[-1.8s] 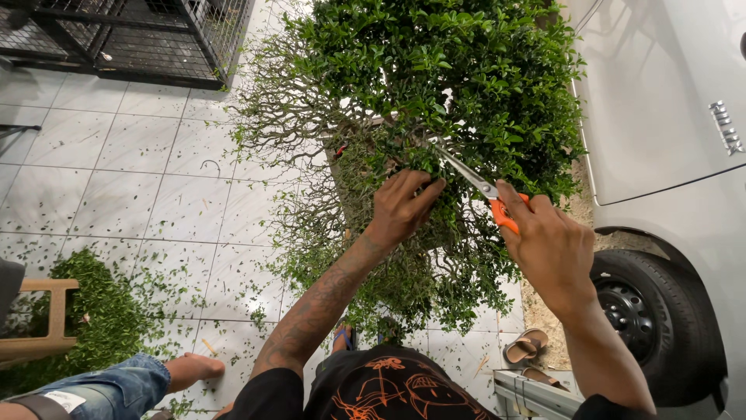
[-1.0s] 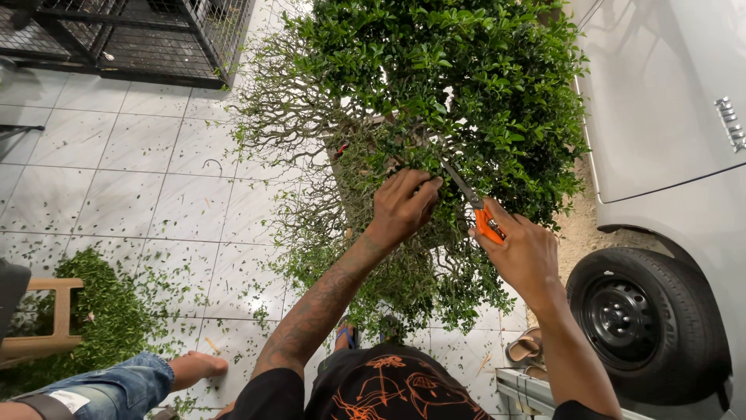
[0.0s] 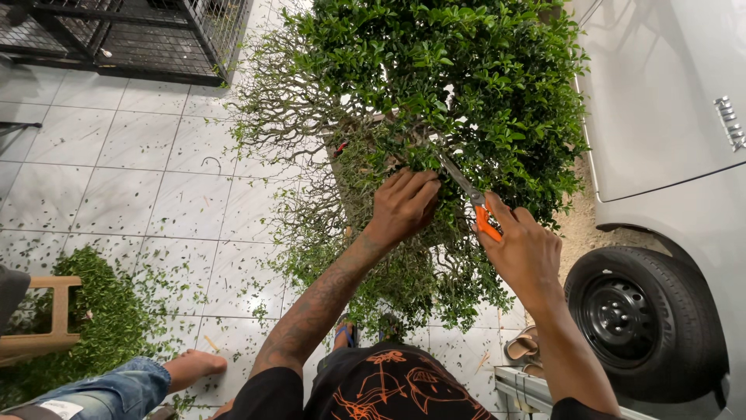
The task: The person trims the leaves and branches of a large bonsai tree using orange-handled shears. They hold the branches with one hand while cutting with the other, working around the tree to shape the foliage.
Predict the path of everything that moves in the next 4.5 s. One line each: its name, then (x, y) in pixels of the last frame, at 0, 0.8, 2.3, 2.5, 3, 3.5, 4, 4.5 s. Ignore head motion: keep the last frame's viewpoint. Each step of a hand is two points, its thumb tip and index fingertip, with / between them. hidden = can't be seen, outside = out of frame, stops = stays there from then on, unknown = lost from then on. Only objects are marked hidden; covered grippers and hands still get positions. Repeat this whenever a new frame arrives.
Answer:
orange-handled shears: (477, 198) (486, 204) (479, 202) (484, 205) (485, 209) (497, 221) (500, 208) (478, 201)
left hand: (439, 187)/(438, 187) (429, 177)/(436, 172) (431, 182)/(438, 167) (429, 157)/(427, 145) (431, 152)/(422, 150) (437, 163)/(436, 164) (445, 183)/(449, 167) (437, 185)/(440, 173)
right hand: (485, 231)/(492, 195) (491, 237)/(498, 204) (479, 237)/(490, 209) (479, 234)/(494, 209) (480, 241)/(495, 213) (490, 256)/(503, 225) (494, 247)/(505, 211) (471, 231)/(483, 204)

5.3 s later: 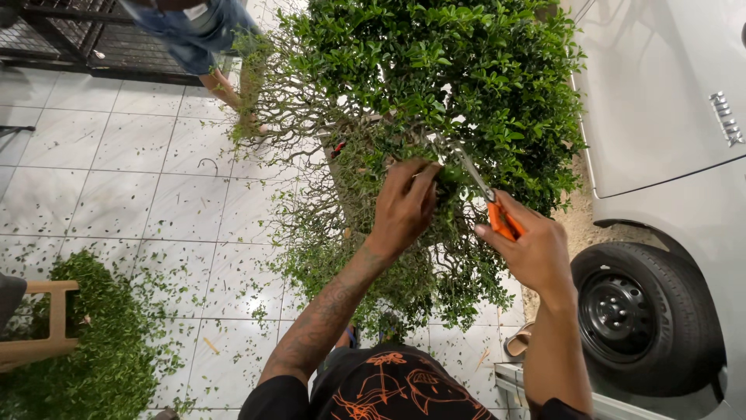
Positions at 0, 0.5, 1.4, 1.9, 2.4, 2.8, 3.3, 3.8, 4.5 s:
orange-handled shears: (488, 196) (472, 228) (451, 210) (456, 208) (460, 215) (456, 211) (460, 213) stops
left hand: (430, 180)/(437, 167) (424, 174)/(426, 165) (418, 170)/(414, 159) (419, 172)/(416, 160) (417, 178)/(421, 171) (418, 178)/(422, 172) (418, 176)/(422, 172) (415, 173)/(417, 166) (415, 172)/(417, 166)
right hand: (479, 228)/(493, 194) (465, 265)/(478, 226) (436, 242)/(455, 215) (444, 238)/(462, 213) (450, 251)/(465, 220) (450, 242)/(463, 213) (450, 245)/(464, 214) (457, 247)/(473, 215) (456, 251)/(471, 217)

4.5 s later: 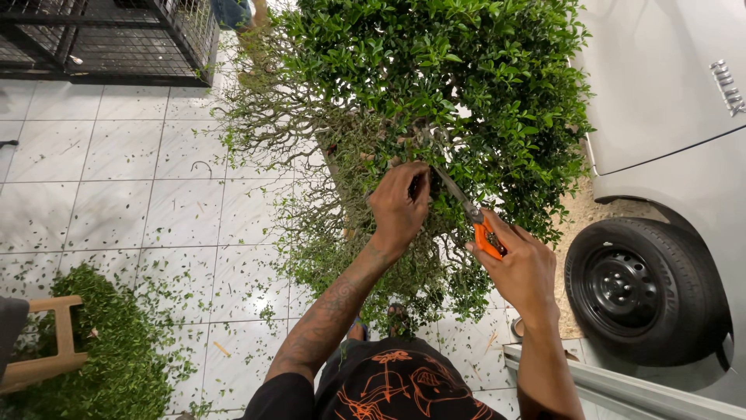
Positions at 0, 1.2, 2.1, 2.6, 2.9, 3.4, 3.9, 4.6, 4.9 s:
orange-handled shears: (474, 216) (486, 202) (488, 210) (492, 210) (486, 206) (487, 212) (476, 209) (482, 222) (491, 218)
left hand: (425, 173)/(426, 167) (434, 178)/(435, 175) (421, 174)/(419, 157) (418, 176)/(416, 160) (418, 175)/(415, 159) (416, 175)/(413, 161) (408, 172)/(408, 155) (411, 173)/(414, 160) (419, 174)/(419, 151)
right hand: (472, 252)/(484, 215) (504, 237)/(499, 198) (500, 247)/(504, 206) (504, 248)/(507, 207) (500, 243)/(501, 202) (497, 247)/(499, 207) (488, 243)/(489, 205) (495, 256)/(496, 219) (500, 252)/(506, 213)

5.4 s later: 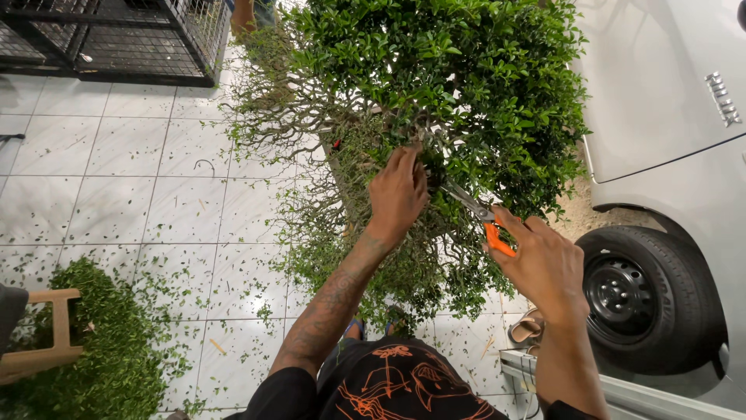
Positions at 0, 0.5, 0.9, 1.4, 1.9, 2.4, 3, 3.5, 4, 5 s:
left hand: (417, 165)/(419, 147) (427, 179)/(430, 179) (423, 178)/(427, 179) (426, 185)/(430, 186) (420, 180)/(423, 180) (420, 180)/(423, 179) (428, 187)/(425, 170) (431, 175)/(427, 169) (431, 184)/(427, 182) (429, 186)/(426, 185)
right hand: (493, 246)/(500, 213) (501, 246)/(505, 211) (480, 243)/(490, 205) (474, 242)/(486, 212) (492, 248)/(495, 214) (496, 242)/(496, 203) (506, 246)/(513, 209) (496, 249)/(507, 215) (488, 242)/(495, 209) (488, 247)/(497, 215)

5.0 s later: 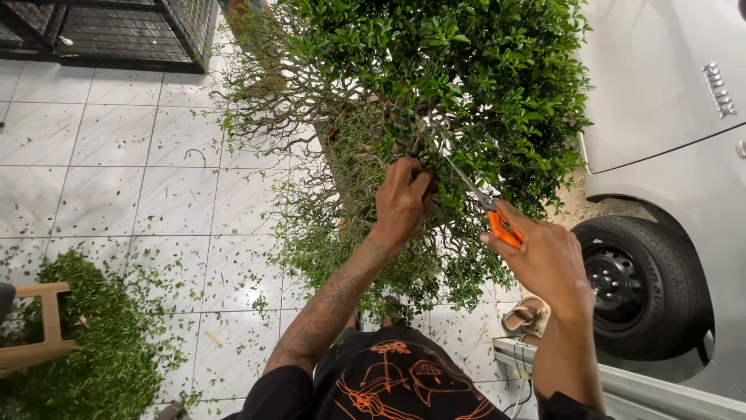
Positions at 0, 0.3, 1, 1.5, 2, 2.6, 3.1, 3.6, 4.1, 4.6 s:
orange-handled shears: (488, 204) (494, 208) (517, 230) (513, 218) (508, 212) (511, 220) (508, 207) (516, 199) (509, 196) (509, 198)
left hand: (430, 179)/(427, 178) (433, 172)/(428, 167) (442, 199)/(462, 164) (449, 206)/(461, 185) (446, 205)/(458, 188) (445, 203)/(460, 188) (445, 210)/(461, 190) (447, 219)/(459, 190) stops
right hand: (491, 242)/(501, 209) (493, 241)/(504, 211) (521, 266)/(526, 220) (522, 245)/(522, 213) (520, 242)/(521, 209) (521, 246)/(521, 211) (523, 242)/(517, 204) (525, 231)/(524, 190) stops

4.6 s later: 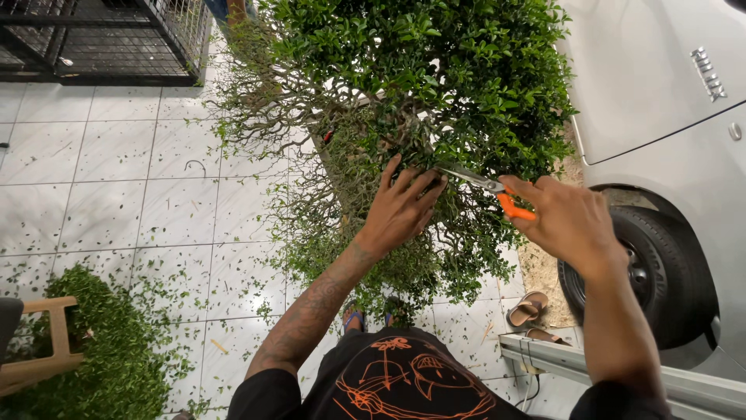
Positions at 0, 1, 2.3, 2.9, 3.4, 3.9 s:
orange-handled shears: (494, 187) (472, 196) (487, 233) (469, 247) (467, 227) (466, 225)
left hand: (433, 212)/(444, 181) (437, 195)/(446, 182) (419, 188)/(427, 171) (418, 194)/(439, 164) (416, 203)/(439, 178) (414, 204)/(438, 179)
right hand: (509, 222)/(504, 180) (476, 224)/(477, 190) (465, 249)/(490, 224) (447, 266)/(476, 241) (457, 253)/(476, 222) (460, 251)/(476, 223)

